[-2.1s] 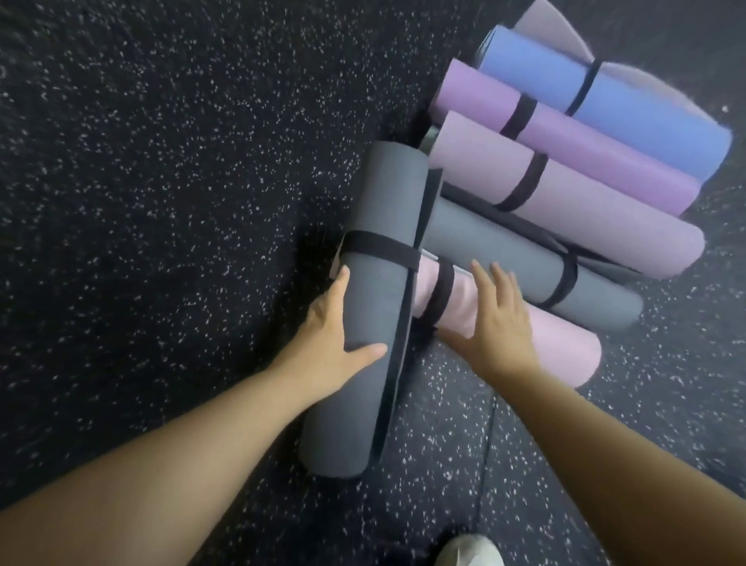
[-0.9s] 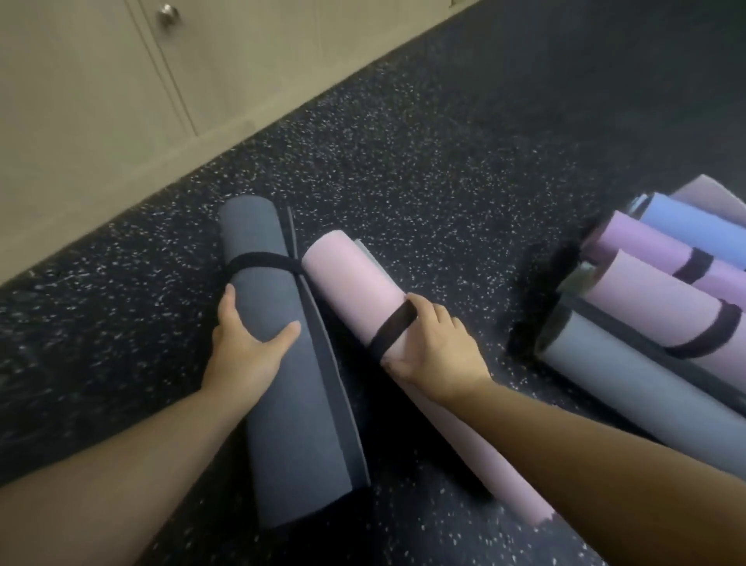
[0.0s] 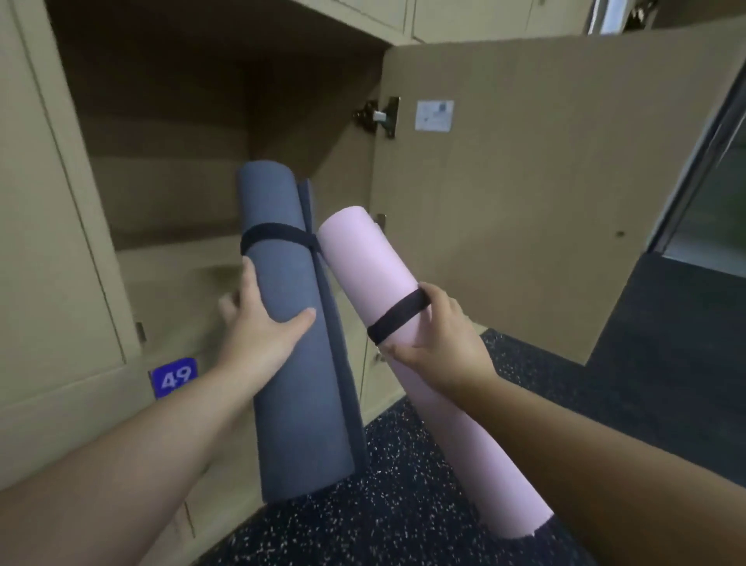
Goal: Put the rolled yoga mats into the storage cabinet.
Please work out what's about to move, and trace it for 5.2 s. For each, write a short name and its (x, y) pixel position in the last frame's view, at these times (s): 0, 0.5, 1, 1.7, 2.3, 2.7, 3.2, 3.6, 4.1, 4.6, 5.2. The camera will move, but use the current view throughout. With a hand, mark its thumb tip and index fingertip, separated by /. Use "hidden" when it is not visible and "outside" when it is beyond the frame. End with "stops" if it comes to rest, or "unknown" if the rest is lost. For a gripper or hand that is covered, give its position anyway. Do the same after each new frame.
dark gray rolled yoga mat: (297, 327) (260, 269) (232, 295) (228, 302) (226, 302) (204, 277) (154, 270) stops
light pink rolled yoga mat: (420, 356) (382, 293) (329, 287) (296, 286) (285, 284) (277, 282) (239, 267) (184, 256) (178, 239) (168, 229) (192, 255)
left hand: (314, 304)/(243, 253) (276, 256)/(242, 208) (288, 330)/(273, 298) (286, 364)/(260, 304) (263, 340)/(268, 312) (255, 290)/(242, 278) (130, 263)/(121, 233) (132, 262)/(143, 216) (131, 261)/(131, 203) (126, 264)/(132, 220) (253, 346)/(229, 314)
right hand: (383, 346)/(417, 283) (346, 284)/(375, 234) (299, 268)/(334, 253) (287, 298)/(300, 256) (294, 333)/(310, 278) (290, 289)/(329, 264) (258, 298)/(291, 269) (174, 298)/(221, 255) (165, 276)/(207, 244) (159, 275)/(201, 237) (341, 388)/(362, 339)

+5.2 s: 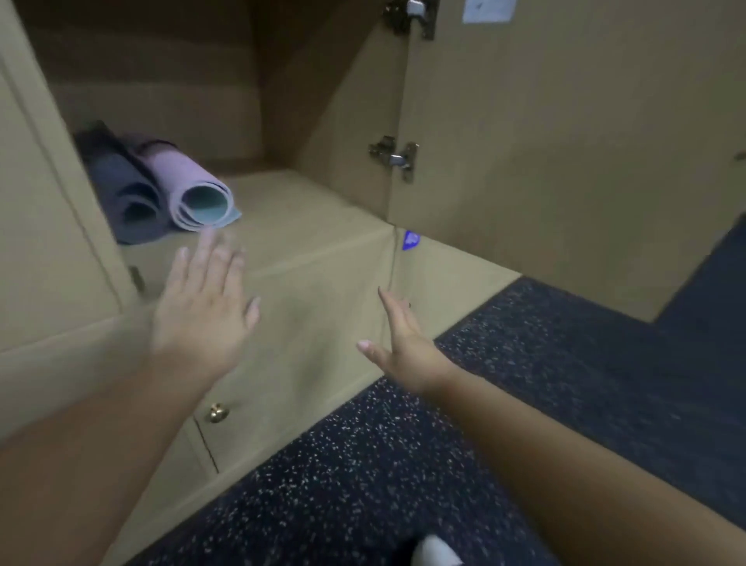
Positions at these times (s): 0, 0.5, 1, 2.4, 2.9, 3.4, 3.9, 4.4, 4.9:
pale lavender rolled yoga mat: hidden hidden outside outside outside outside outside (340, 564) outside
purple rolled yoga mat: hidden outside outside outside outside outside outside (368, 495) (373, 494)
periwinkle rolled yoga mat with pink lining: hidden outside outside outside outside outside (553, 547) (417, 487) (424, 490)
left hand: (263, 295)/(234, 258) (603, 518)/(575, 459) outside outside outside outside outside outside outside
right hand: (363, 342)/(387, 288) outside outside outside outside outside outside/(563, 516) (421, 516)/(425, 456) (457, 555)/(446, 502)

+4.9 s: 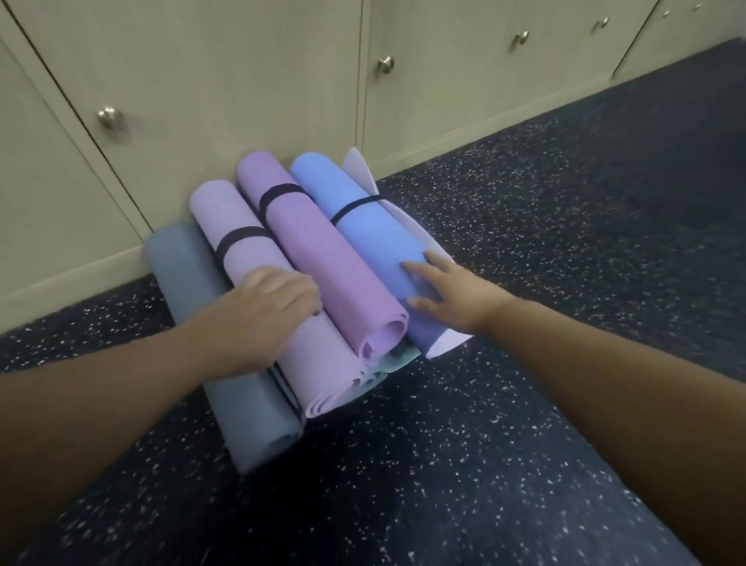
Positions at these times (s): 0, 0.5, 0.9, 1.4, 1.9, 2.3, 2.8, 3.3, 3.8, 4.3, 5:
pale lavender rolled yoga mat: (274, 298) (248, 267) stops
periwinkle rolled yoga mat with pink lining: (379, 245) (469, 202) stops
light blue rolled yoga mat: outside outside outside outside outside outside outside outside outside (620, 224) outside
left hand: (280, 319)/(314, 305) (569, 371)/(561, 338) outside outside/(736, 480) outside/(741, 490) outside/(740, 494) outside outside outside (509, 267)/(616, 191) outside
right hand: (406, 298)/(403, 257) (705, 394)/(687, 329) outside outside outside outside outside outside outside (646, 306)/(684, 218) outside

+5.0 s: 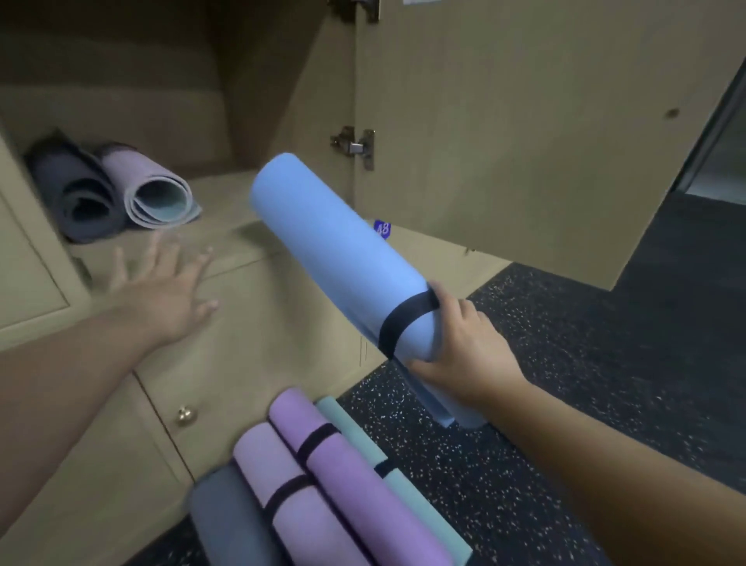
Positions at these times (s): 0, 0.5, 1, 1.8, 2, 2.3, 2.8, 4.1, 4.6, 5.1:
pale lavender rolled yoga mat: (297, 502) (297, 502) (297, 502) (297, 502) (297, 502) (297, 502) (297, 502) (328, 540) (323, 483) (277, 331)
purple rolled yoga mat: (356, 484) (356, 484) (356, 484) (356, 484) (356, 484) (356, 484) (356, 484) (348, 478) (363, 416) (333, 281)
light blue rolled yoga mat: (361, 280) (267, 201) (225, 173) (220, 155) (197, 148) (185, 144) (211, 153) stops
left hand: (220, 292)/(205, 240) (221, 270)/(205, 224) (220, 264)/(214, 227) (218, 277)/(197, 267) (215, 277)/(201, 259) (215, 275)/(201, 259) (217, 276)/(197, 251) (353, 562)/outside (352, 541)/(294, 500) (304, 387)/(242, 344)
right hand: (405, 352)/(427, 273) (312, 273)/(341, 208) (233, 187)/(270, 171) (269, 233)/(263, 213) (240, 206)/(227, 178) (235, 194)/(204, 168) (265, 243)/(242, 215) (394, 543)/(380, 473) (411, 516)/(413, 430) (362, 386)/(381, 324)

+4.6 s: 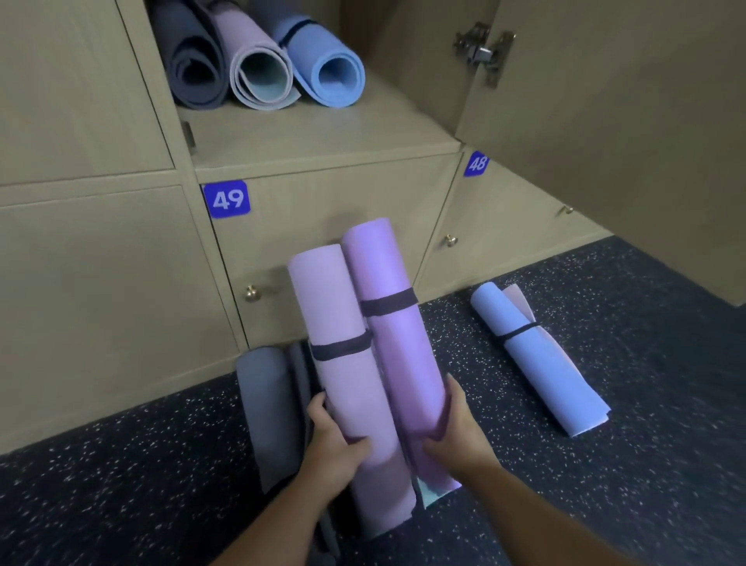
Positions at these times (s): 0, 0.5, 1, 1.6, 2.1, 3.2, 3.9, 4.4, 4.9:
pale lavender rolled yoga mat: (350, 385) (346, 237) (266, 73) (268, 104) (270, 107) outside outside outside outside
purple rolled yoga mat: (402, 344) (419, 201) (405, 53) (395, 82) (419, 75) (379, 52) (383, 51) (381, 48) (375, 59)
left hand: (367, 439)/(327, 392) (363, 305)/(314, 247) (271, 99)/(274, 80) (289, 198)/(272, 106) (284, 195)/(268, 105) outside (244, 16)/outside (281, 25)/outside (320, 121)/(299, 91)
right hand: (423, 440)/(447, 372) (416, 320)/(451, 267) (406, 145)/(440, 118) (394, 130)/(423, 111) (437, 156)/(485, 130) (360, 128)/(386, 81) (364, 126)/(387, 77) (363, 127)/(381, 79) (365, 125)/(373, 82)

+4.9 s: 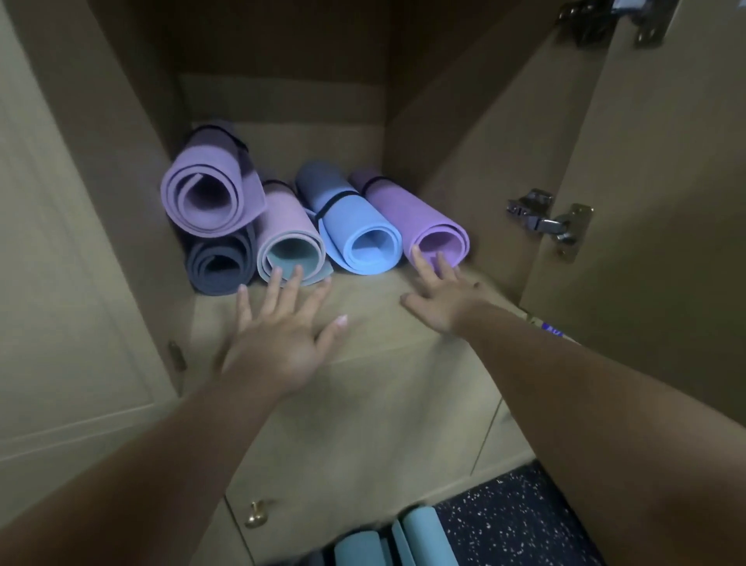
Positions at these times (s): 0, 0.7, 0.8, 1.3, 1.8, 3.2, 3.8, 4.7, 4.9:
gray rolled yoga mat with loose flap: outside outside outside outside outside outside outside (285, 236) (273, 240)
teal rolled yoga mat with loose edge: (425, 538) (425, 538) (425, 538) (425, 538) outside outside (384, 251) (397, 272) (396, 273)
left hand: (346, 314)/(328, 271) (351, 331)/(344, 287) (369, 397)/(373, 348) outside outside outside outside/(202, 534) (375, 248)/(354, 223) (351, 339)/(343, 274)
right hand: (406, 294)/(413, 246) (436, 392)/(441, 344) (458, 480)/(467, 425) outside outside outside (397, 337)/(427, 274) (401, 336)/(420, 292) (402, 337)/(420, 292)

